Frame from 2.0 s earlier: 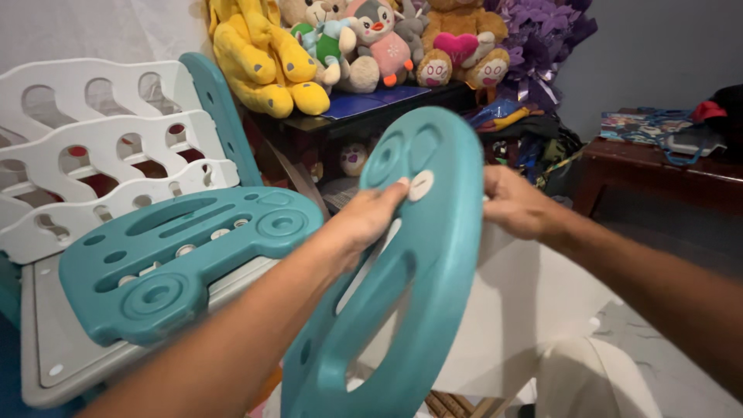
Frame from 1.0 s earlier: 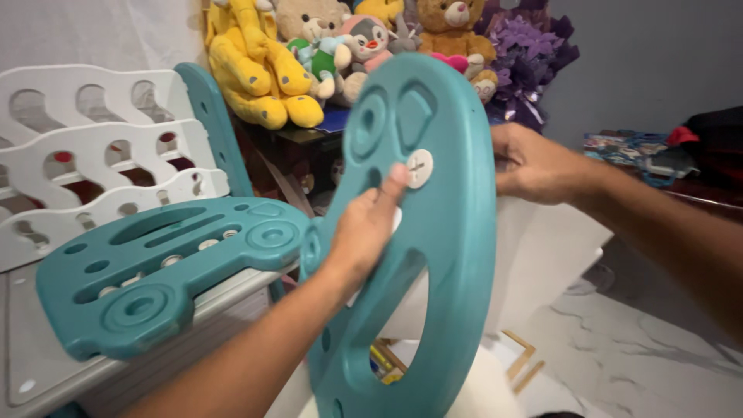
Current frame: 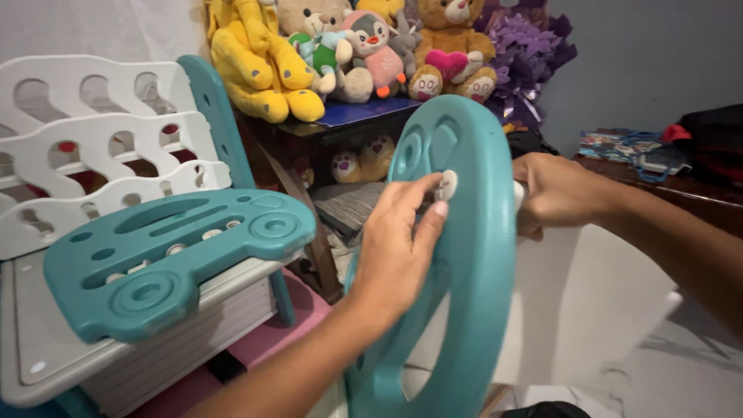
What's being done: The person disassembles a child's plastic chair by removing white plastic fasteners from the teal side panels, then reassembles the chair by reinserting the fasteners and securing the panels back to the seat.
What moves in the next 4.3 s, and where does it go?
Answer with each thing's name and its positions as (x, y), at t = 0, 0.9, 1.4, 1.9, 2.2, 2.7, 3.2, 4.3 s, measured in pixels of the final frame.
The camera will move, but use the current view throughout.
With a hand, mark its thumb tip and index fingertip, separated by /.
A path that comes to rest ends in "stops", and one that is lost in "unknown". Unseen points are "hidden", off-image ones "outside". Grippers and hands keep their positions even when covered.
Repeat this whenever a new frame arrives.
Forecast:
white plastic screw fastener: (446, 185) (461, 177) (468, 173) (465, 174) (463, 176) (464, 173) hidden (460, 172)
left hand: (442, 208)/(438, 179) (480, 166)/(456, 172) (474, 182)/(474, 161) (471, 179)/(469, 155) (468, 180)/(460, 166) (469, 179)/(470, 153) (459, 166)/(444, 168) (462, 184)/(457, 166)
right hand: (523, 229)/(509, 218) (484, 185)/(505, 212) (477, 204)/(490, 208) (482, 205)/(488, 203) (481, 207)/(493, 208) (475, 196)/(488, 207) (463, 196)/(495, 95) (483, 202)/(507, 114)

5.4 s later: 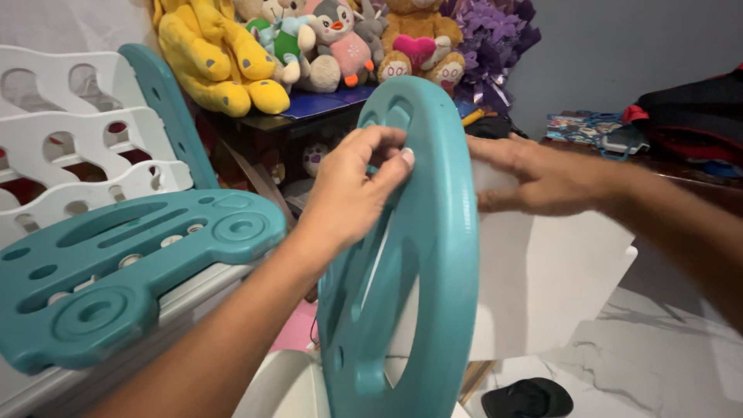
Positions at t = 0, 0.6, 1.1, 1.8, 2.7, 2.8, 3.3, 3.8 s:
teal car-shaped side panel: (406, 250) (370, 247) stops
white plastic seat panel: (540, 261) (528, 248) stops
white plastic screw fastener: (406, 156) (349, 155) (349, 161) (349, 168) (343, 172) (345, 171) (339, 176) hidden
left hand: (409, 158)/(402, 140) (354, 161)/(354, 143) (341, 143)/(333, 169) (343, 147)/(337, 187) (342, 124)/(345, 159) (346, 155)/(352, 152) (332, 136)/(328, 196) (336, 143)/(347, 164)
right hand: (466, 209)/(429, 147) (414, 200)/(396, 64) (407, 206)/(378, 92) (412, 203)/(384, 90) (413, 204)/(388, 94) (412, 203)/(389, 93) (410, 204)/(384, 96) (406, 205)/(385, 95)

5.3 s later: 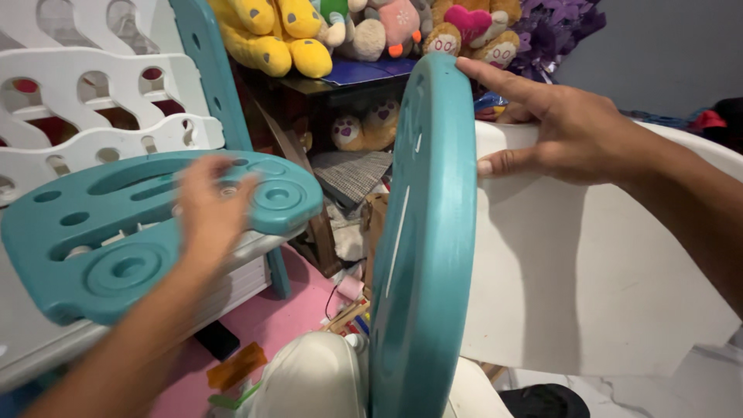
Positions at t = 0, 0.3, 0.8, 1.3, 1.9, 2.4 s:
teal car-shaped side panel: (427, 238) (426, 257) (414, 255) (375, 201) (359, 239) (331, 231)
white plastic seat panel: (592, 255) (594, 261) (617, 281) (673, 206) (571, 133) (527, 160)
left hand: (256, 176)/(232, 160) (524, 162)/(423, 109) (474, 158)/(436, 65) (386, 112)/(363, 34) (354, 155)/(317, 91) (272, 168)/(225, 136)
right hand: (473, 178)/(464, 60) (484, 162)/(470, 65) (505, 162)/(503, 105) (636, 102)/(686, 28) (671, 22)/outside (621, 84)/(665, 73)

